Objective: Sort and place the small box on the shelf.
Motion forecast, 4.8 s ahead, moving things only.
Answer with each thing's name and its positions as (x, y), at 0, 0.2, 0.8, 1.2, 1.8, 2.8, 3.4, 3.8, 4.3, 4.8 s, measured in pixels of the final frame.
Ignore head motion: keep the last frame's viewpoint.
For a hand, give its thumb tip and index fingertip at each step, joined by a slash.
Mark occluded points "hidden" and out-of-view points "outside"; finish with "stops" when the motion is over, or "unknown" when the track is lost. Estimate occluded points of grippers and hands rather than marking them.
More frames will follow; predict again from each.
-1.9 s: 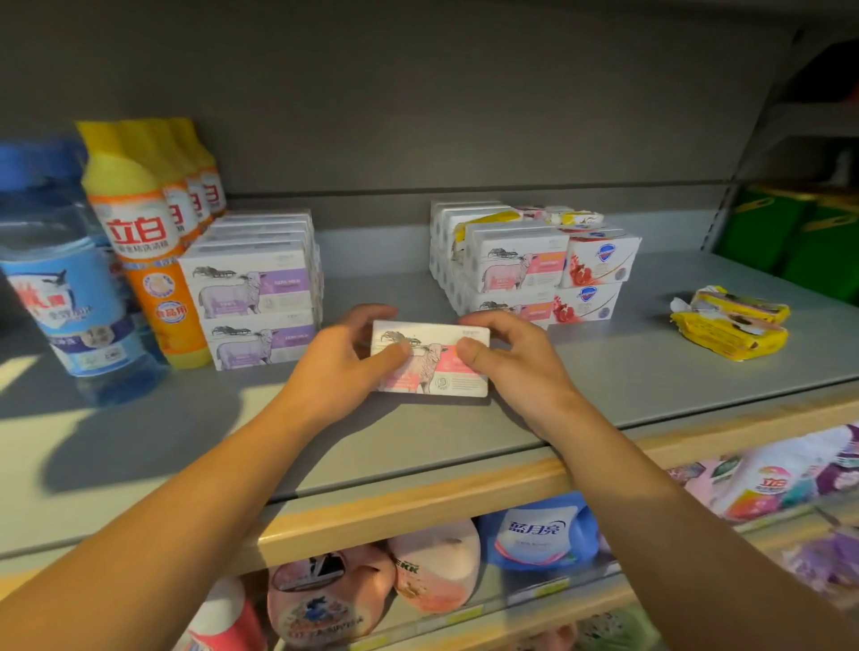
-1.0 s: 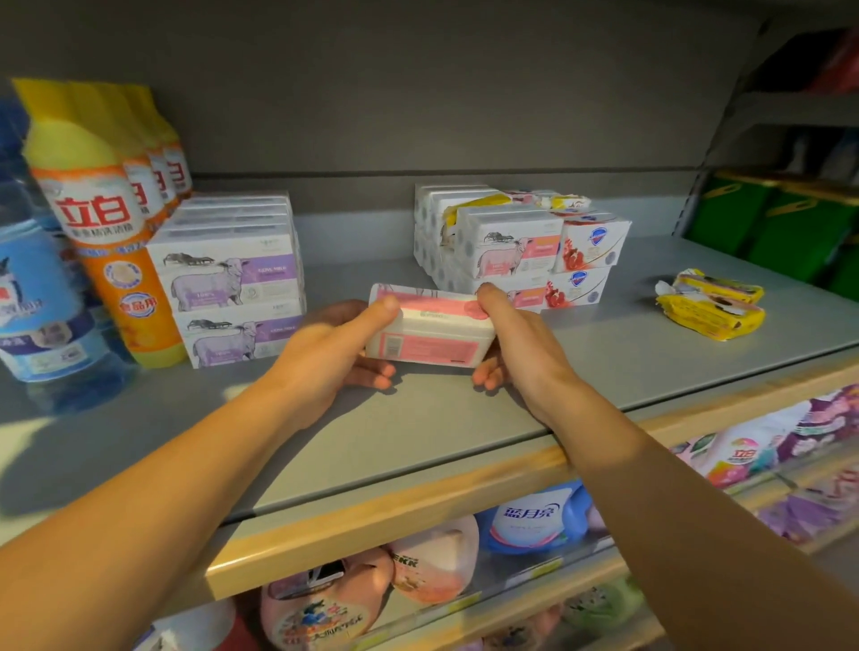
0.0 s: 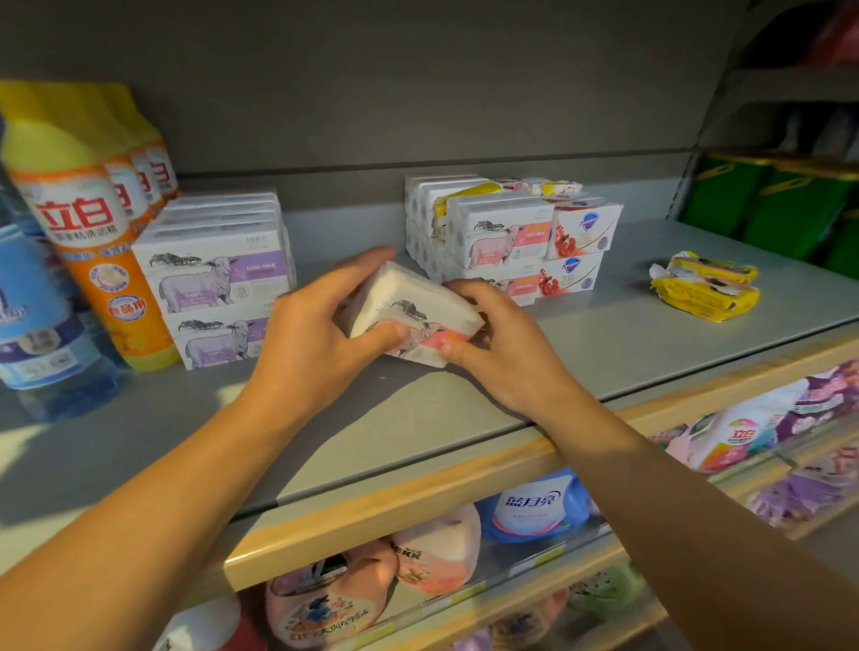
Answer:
white and pink soap box: (416, 315) (413, 320) (404, 345) (377, 301) (327, 253) (327, 245) stops
white and pink soap box: (507, 235) (507, 235) (507, 235) (507, 235) (507, 235) (507, 235) (497, 223) (403, 311) (395, 305) (398, 303)
left hand: (406, 330)/(395, 245) (403, 332)/(395, 258) (373, 352)/(350, 306) (331, 381)/(314, 376) (322, 371)/(306, 367) (364, 349)/(361, 323) (390, 316)/(388, 299) (373, 304)/(374, 302) (337, 273)/(365, 318) (378, 302)/(363, 270)
right hand: (435, 347)/(438, 292) (431, 346)/(438, 303) (423, 349)/(416, 303) (389, 299)/(381, 265) (343, 250)/(330, 225) (431, 221)/(425, 201) (509, 242)/(510, 193) (413, 305)/(417, 270) (429, 284)/(421, 304) (415, 334)/(427, 264)

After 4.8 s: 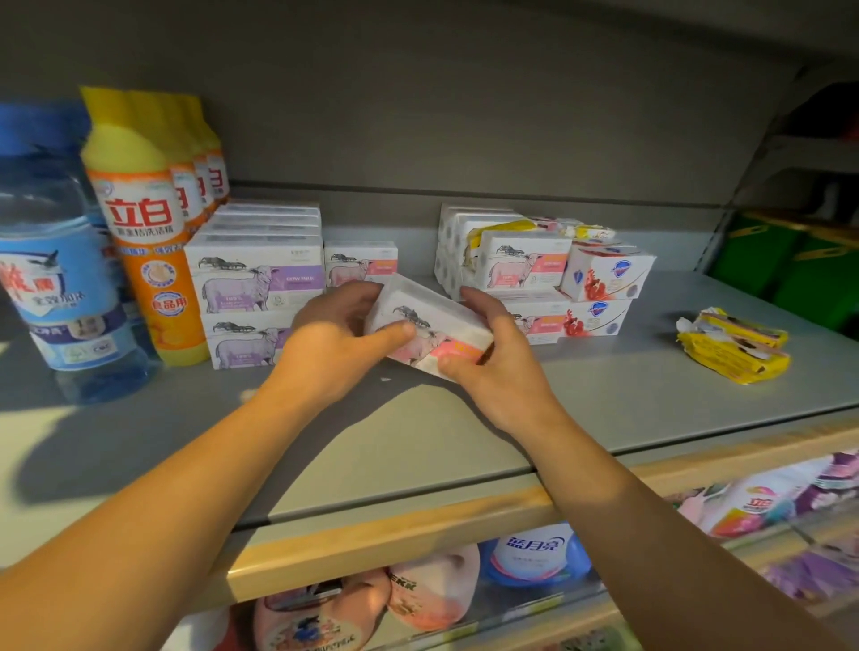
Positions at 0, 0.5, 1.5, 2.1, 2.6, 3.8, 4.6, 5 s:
white and pink soap box: (427, 329) (425, 334) (387, 308) (361, 274) stops
white and pink soap box: (534, 319) (534, 319) (534, 319) (534, 319) (534, 319) (437, 348) (363, 345) (372, 338)
left hand: (408, 326)/(397, 293) (395, 331)/(396, 310) (361, 392)/(351, 368) (358, 378)/(342, 374) (352, 379)/(351, 362) (371, 359)/(362, 326) (307, 302)/(338, 334) (306, 296)/(339, 344)
right hand: (439, 361)/(458, 293) (442, 354)/(452, 295) (405, 306)/(396, 273) (385, 271)/(372, 247) (372, 273)/(367, 243) (437, 352)/(432, 305) (395, 341)/(401, 315) (412, 312)/(395, 350)

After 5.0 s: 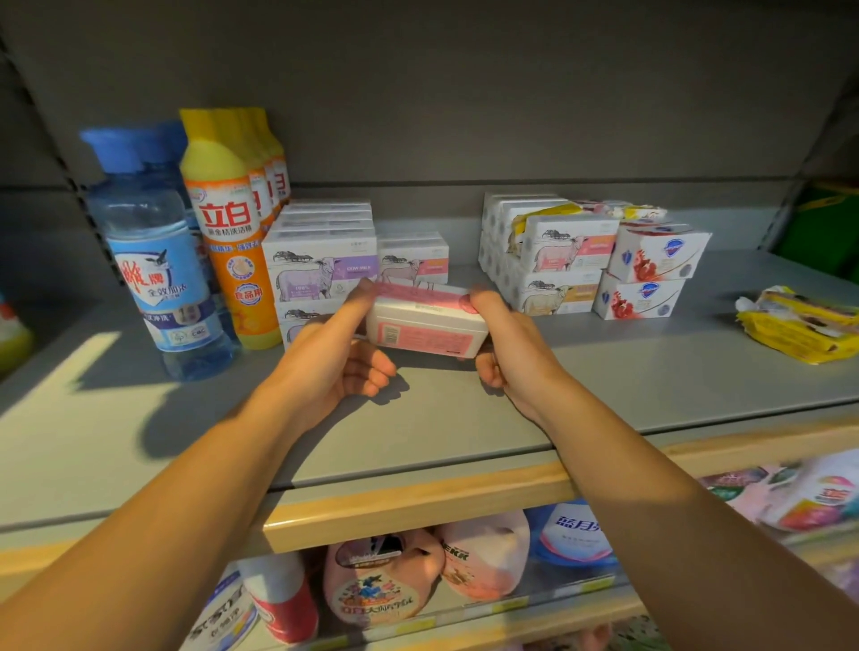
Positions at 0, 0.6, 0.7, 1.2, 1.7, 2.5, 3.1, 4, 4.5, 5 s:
white and pink soap box: (427, 319) (430, 318) (429, 312) (443, 323) (443, 311) (407, 273) (417, 271) stops
white and pink soap box: (570, 244) (570, 244) (570, 244) (570, 244) (570, 244) (570, 244) (570, 244) (557, 243) (435, 338) (414, 326)
left hand: (369, 281)/(395, 328) (406, 328)/(403, 284) (410, 330)/(400, 272) (403, 333)/(407, 302) (414, 370)/(406, 349) (409, 369)/(409, 346) (405, 361)/(402, 339) (408, 347)/(408, 334) (415, 322)/(421, 301) (362, 290)/(381, 308)
right hand: (463, 295)/(446, 332) (451, 341)/(463, 277) (450, 335)/(463, 275) (463, 332)/(459, 285) (462, 310)/(452, 276) (427, 273)/(416, 246) (452, 266)/(453, 242) (551, 253)/(555, 207) (431, 344)/(413, 293) (444, 332)/(449, 291)

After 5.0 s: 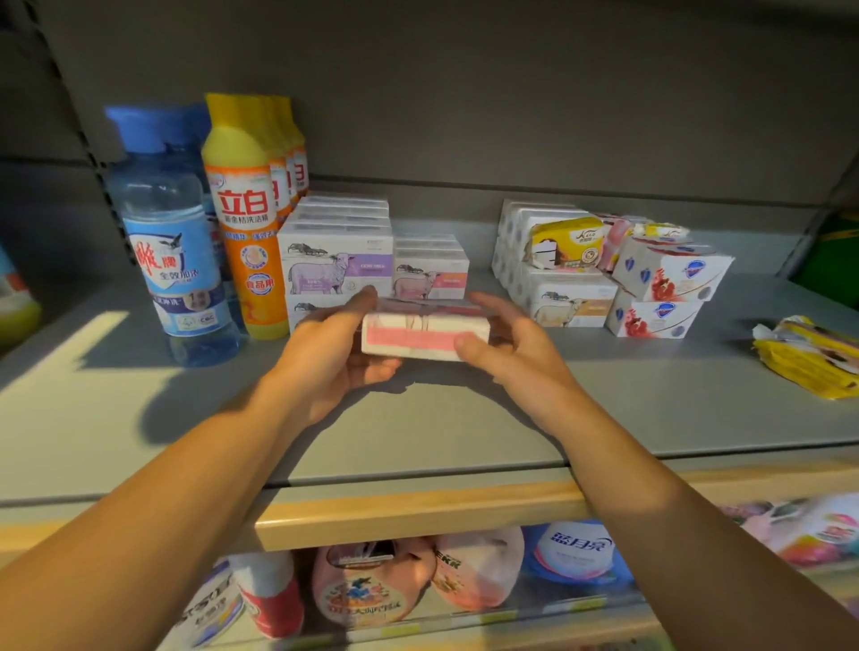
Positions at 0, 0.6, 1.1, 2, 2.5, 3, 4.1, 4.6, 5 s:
white and pink soap box: (425, 330) (441, 329) (450, 322) (462, 344) (450, 311) (424, 285) (444, 282) stops
white and orange soap box: (572, 302) (572, 302) (572, 302) (572, 302) (572, 302) (572, 302) (555, 303) (474, 346) (450, 348)
left hand: (375, 290)/(392, 308) (386, 290)/(405, 320) (425, 335)/(424, 281) (417, 354)/(421, 337) (414, 373)/(406, 352) (414, 371)/(411, 351) (414, 363)/(407, 342) (432, 338)/(426, 311) (416, 327)/(415, 335)
right hand: (456, 338)/(463, 297) (473, 334)/(462, 313) (462, 349)/(475, 283) (482, 351)/(480, 296) (468, 310)/(459, 275) (446, 290)/(438, 260) (568, 310)/(572, 268) (470, 334)/(461, 299) (452, 342)/(462, 302)

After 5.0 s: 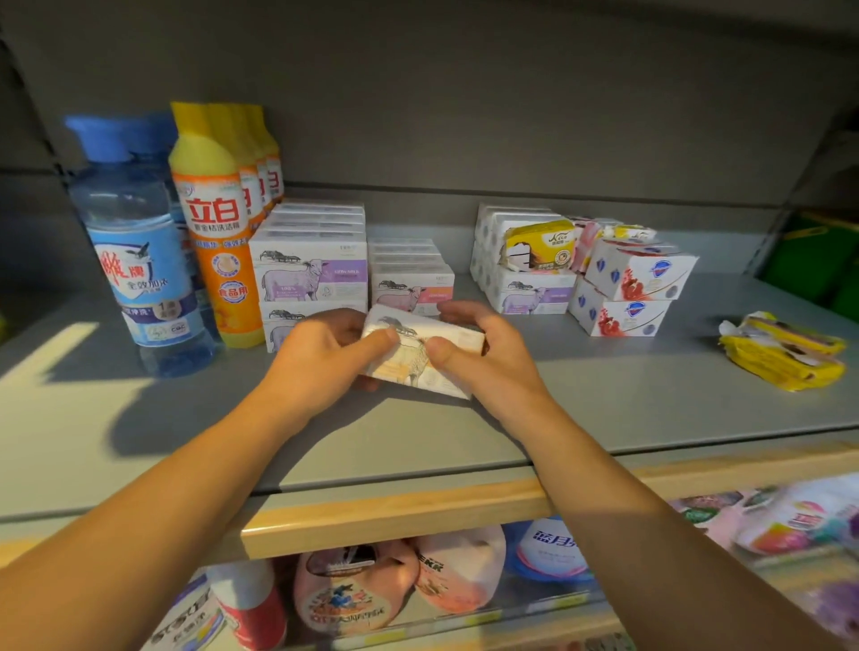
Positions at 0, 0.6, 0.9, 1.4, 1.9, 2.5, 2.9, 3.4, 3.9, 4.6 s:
white and orange soap box: (421, 352) (419, 333) (418, 335) (418, 323) (429, 345) (431, 324) (412, 304) (408, 305) (417, 297) (417, 297)
yellow soap packet: (540, 246) (540, 246) (540, 246) (540, 246) (540, 246) (540, 246) (540, 246) (540, 246) (555, 232) (520, 242)
left hand: (390, 332)/(390, 339) (368, 304)/(378, 338) (368, 303)/(374, 331) (389, 334)/(388, 285) (393, 347)/(397, 332) (396, 381)/(373, 380) (397, 377)/(388, 362) (397, 377)/(391, 353) (394, 366)/(387, 359) (395, 356)/(384, 360)
right hand: (425, 345)/(435, 305) (458, 308)/(440, 339) (456, 311)/(435, 339) (439, 352)/(449, 289) (458, 349)/(450, 296) (456, 322)/(445, 287) (434, 304)/(423, 275) (431, 305)/(420, 276) (498, 269)/(508, 230) (515, 260)/(524, 225)

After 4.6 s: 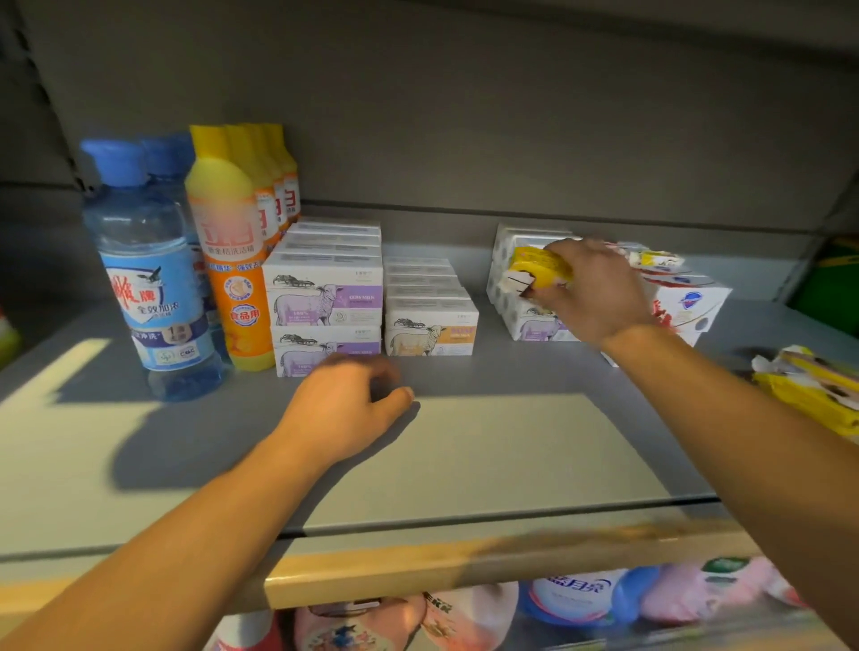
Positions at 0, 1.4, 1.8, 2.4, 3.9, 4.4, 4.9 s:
yellow soap packet: (542, 268) (434, 368) (424, 372) (449, 368) (846, 380) stops
left hand: (408, 387)/(397, 389) (384, 333)/(391, 366) (375, 328)/(395, 353) (428, 362)/(428, 343) (673, 452)/(657, 421) (493, 406)/(469, 387) (483, 400)/(471, 375)
right hand: (536, 288)/(546, 251) (474, 343)/(444, 391) (448, 399)/(453, 344) (460, 415)/(472, 332) (758, 364)/(771, 332) (544, 333)/(555, 295) (561, 328)/(558, 291)

